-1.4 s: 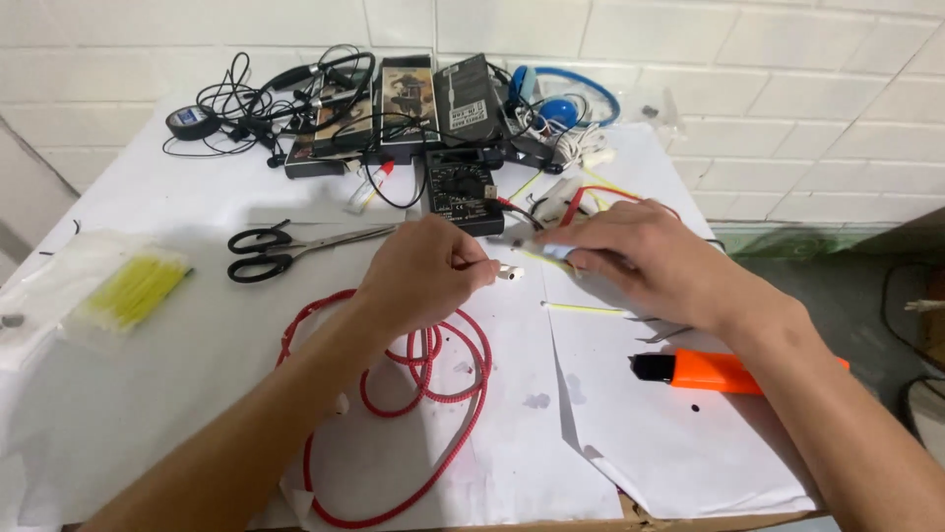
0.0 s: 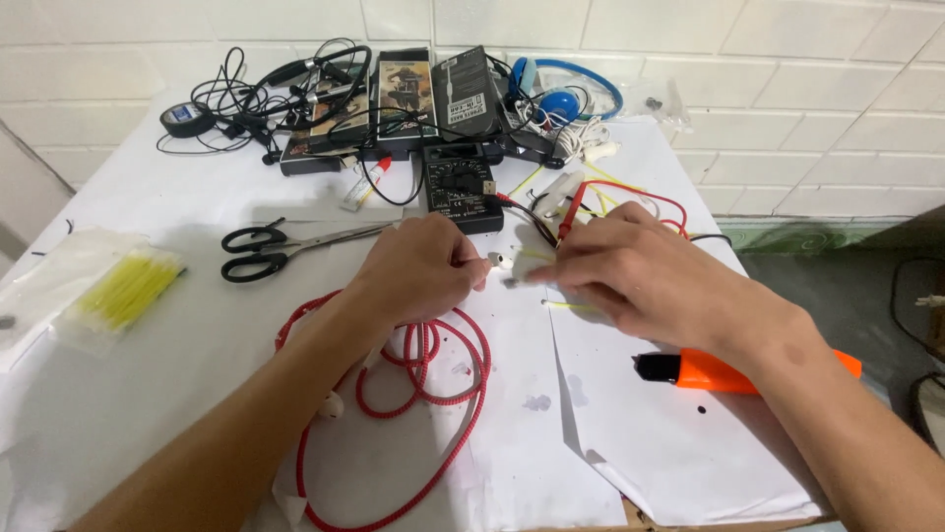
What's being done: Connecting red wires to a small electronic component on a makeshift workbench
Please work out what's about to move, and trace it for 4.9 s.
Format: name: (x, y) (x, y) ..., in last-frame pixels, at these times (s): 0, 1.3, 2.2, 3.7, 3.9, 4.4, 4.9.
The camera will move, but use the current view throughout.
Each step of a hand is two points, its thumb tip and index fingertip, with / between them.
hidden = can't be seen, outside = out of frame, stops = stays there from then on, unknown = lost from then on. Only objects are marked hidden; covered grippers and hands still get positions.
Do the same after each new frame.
light blue cleaning brush: (543, 281) (592, 233) (587, 251) (584, 214) (564, 228) (586, 222) (598, 215)
left hand: (483, 268)/(472, 295) (498, 203)/(512, 220) (498, 203)/(508, 204) (509, 210)/(519, 244) stops
right hand: (577, 298)/(533, 286) (569, 246)/(552, 191) (567, 251)/(548, 199) (572, 235)/(556, 183) (559, 256)/(531, 204) (581, 238)/(561, 185) (597, 223)/(575, 171)

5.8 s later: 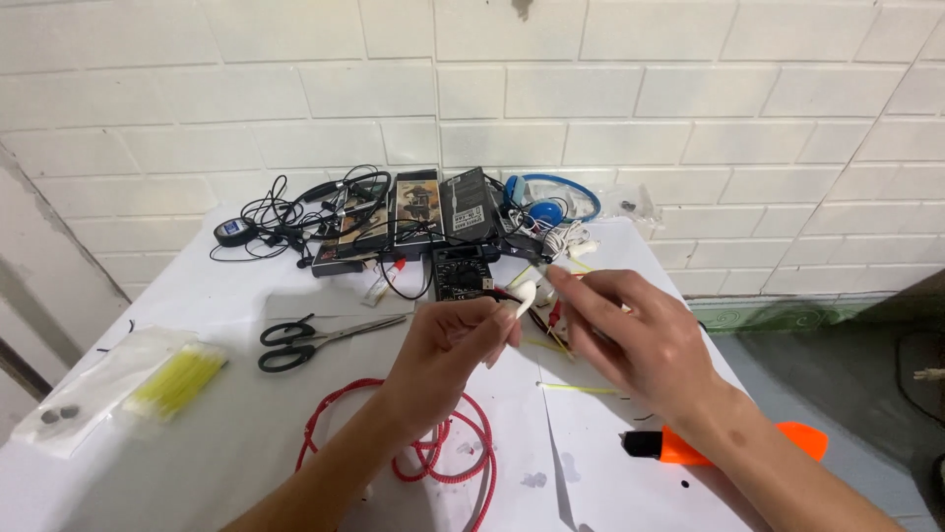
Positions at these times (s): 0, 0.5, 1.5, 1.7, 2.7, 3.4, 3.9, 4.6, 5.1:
light blue cleaning brush: (576, 303) (568, 313) (573, 348) (588, 330) (561, 327) (550, 333) (567, 344) (589, 329) (585, 351)
left hand: (508, 317)/(522, 350) (497, 319)/(509, 353) (488, 306)/(490, 304) (482, 299)/(483, 301) (477, 296)/(475, 299) (477, 303)/(482, 320) (504, 315)/(511, 306) (494, 300)/(500, 294) (490, 295)/(493, 295)
right hand: (574, 316)/(553, 274) (562, 324)/(550, 285) (557, 345)/(541, 313) (573, 327)/(555, 285) (561, 340)/(537, 300) (556, 345)/(526, 306) (552, 341)/(530, 297) (573, 317)/(559, 278) (564, 337)/(552, 300)

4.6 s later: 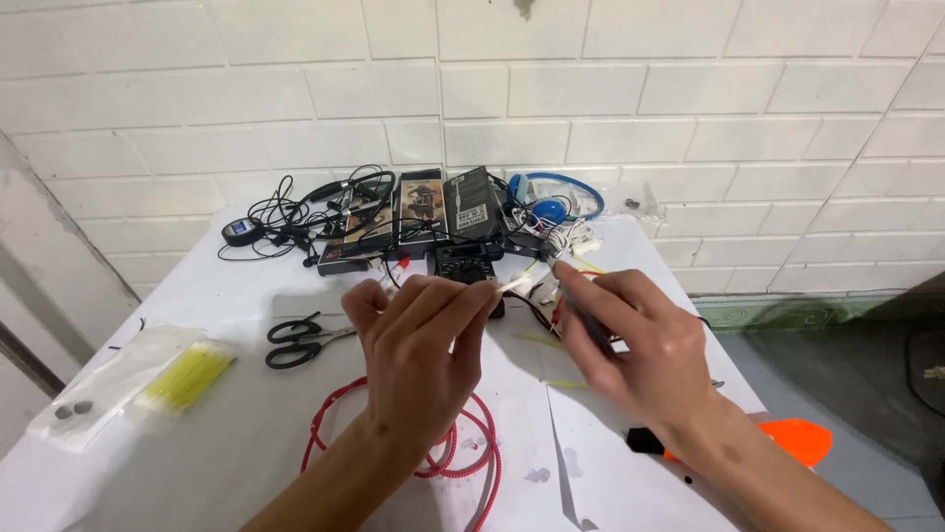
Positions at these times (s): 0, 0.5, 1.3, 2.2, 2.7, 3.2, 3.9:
red-corded earphones with white earbuds: (442, 452) (443, 453) (433, 448) (430, 450) (412, 446) stops
light blue cleaning brush: (589, 324) (584, 345) (594, 308) (561, 336) (551, 343) (545, 351) (540, 360)
left hand: (494, 294)/(500, 288) (490, 289)/(493, 289) (473, 294)/(482, 300) (438, 284)/(440, 323) (459, 293)/(443, 251) (342, 469)/(365, 456) (349, 477)/(339, 469)
right hand: (573, 312)/(559, 272) (564, 331)/(552, 294) (571, 303)/(562, 271) (552, 345)/(542, 328) (564, 357)/(533, 331) (553, 361)/(521, 320) (551, 372)/(526, 330)

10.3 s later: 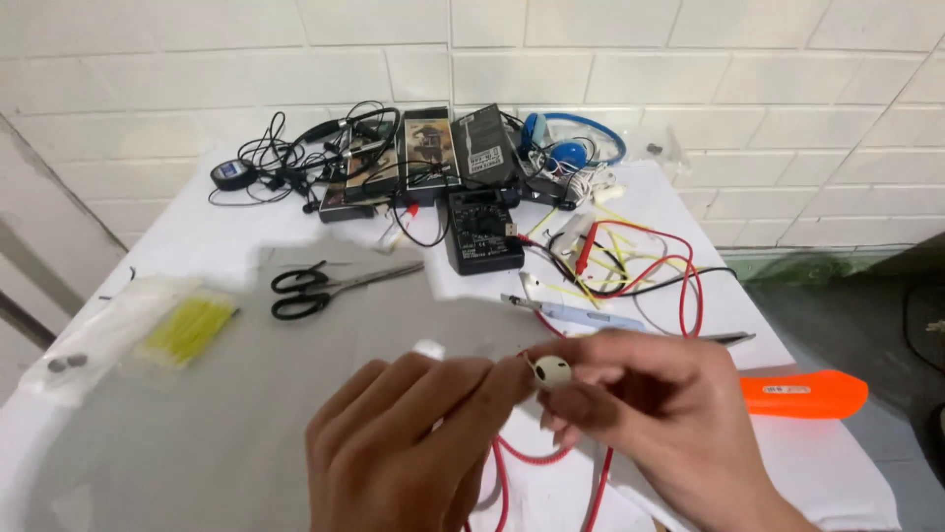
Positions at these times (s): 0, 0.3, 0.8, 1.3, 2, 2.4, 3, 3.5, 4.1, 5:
red-corded earphones with white earbuds: (509, 458) (495, 462) (496, 443) (489, 444) (485, 428) (479, 430) (483, 429) (474, 419) (478, 420) (468, 412)
yellow cotton swab: (613, 335) (613, 335) (613, 335) (613, 335) (613, 335) (613, 335) (613, 335) (613, 335) (595, 331) (609, 170)
left hand: (509, 407)/(526, 369) (498, 317)/(525, 311) (528, 268)/(529, 229) (502, 315)/(513, 283) (481, 320)/(484, 319) (475, 314)/(471, 317) (462, 311)/(465, 325) (462, 294)/(463, 313) (457, 274)/(465, 303) (453, 299)/(464, 298)
right hand: (564, 399)/(545, 363) (554, 308)/(534, 297) (545, 264)/(542, 238) (546, 308)/(531, 288) (512, 337)/(516, 320) (532, 319)/(521, 298) (575, 320)/(570, 296) (643, 248)/(627, 231) (614, 345)/(599, 330) (631, 178)/(628, 172)

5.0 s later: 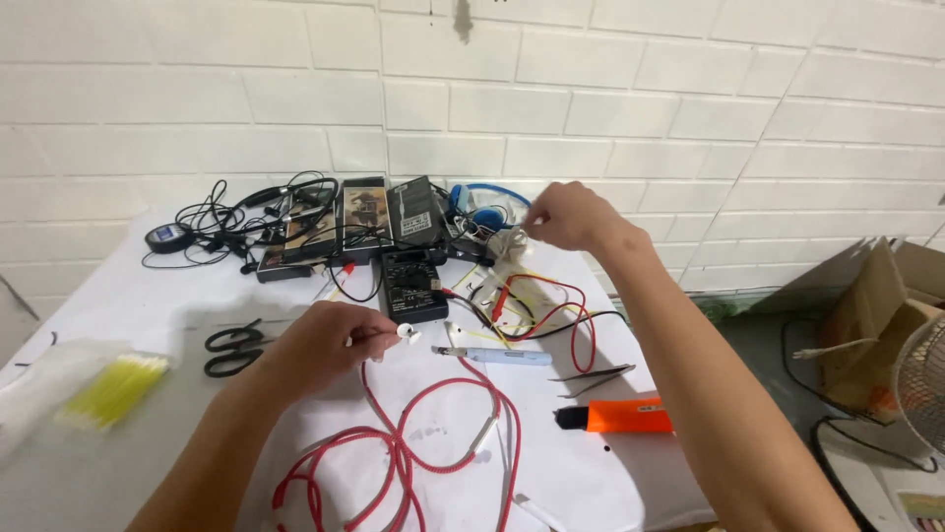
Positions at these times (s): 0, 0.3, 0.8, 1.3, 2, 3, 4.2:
yellow cotton swab: (518, 231) (517, 267) (520, 253) (536, 250) (463, 307) (440, 321) (437, 316)
left hand: (382, 343)/(393, 342) (390, 343)/(402, 338) (395, 347)/(408, 343) (400, 350)/(409, 349) (402, 362)/(415, 355) (406, 351)/(419, 348) (412, 345)/(415, 349)
right hand: (531, 238)/(530, 233) (523, 272)/(529, 268) (524, 263)/(525, 258) (522, 255)/(524, 249) (457, 308)/(446, 288) (444, 328)/(443, 316) (444, 323)/(446, 322)

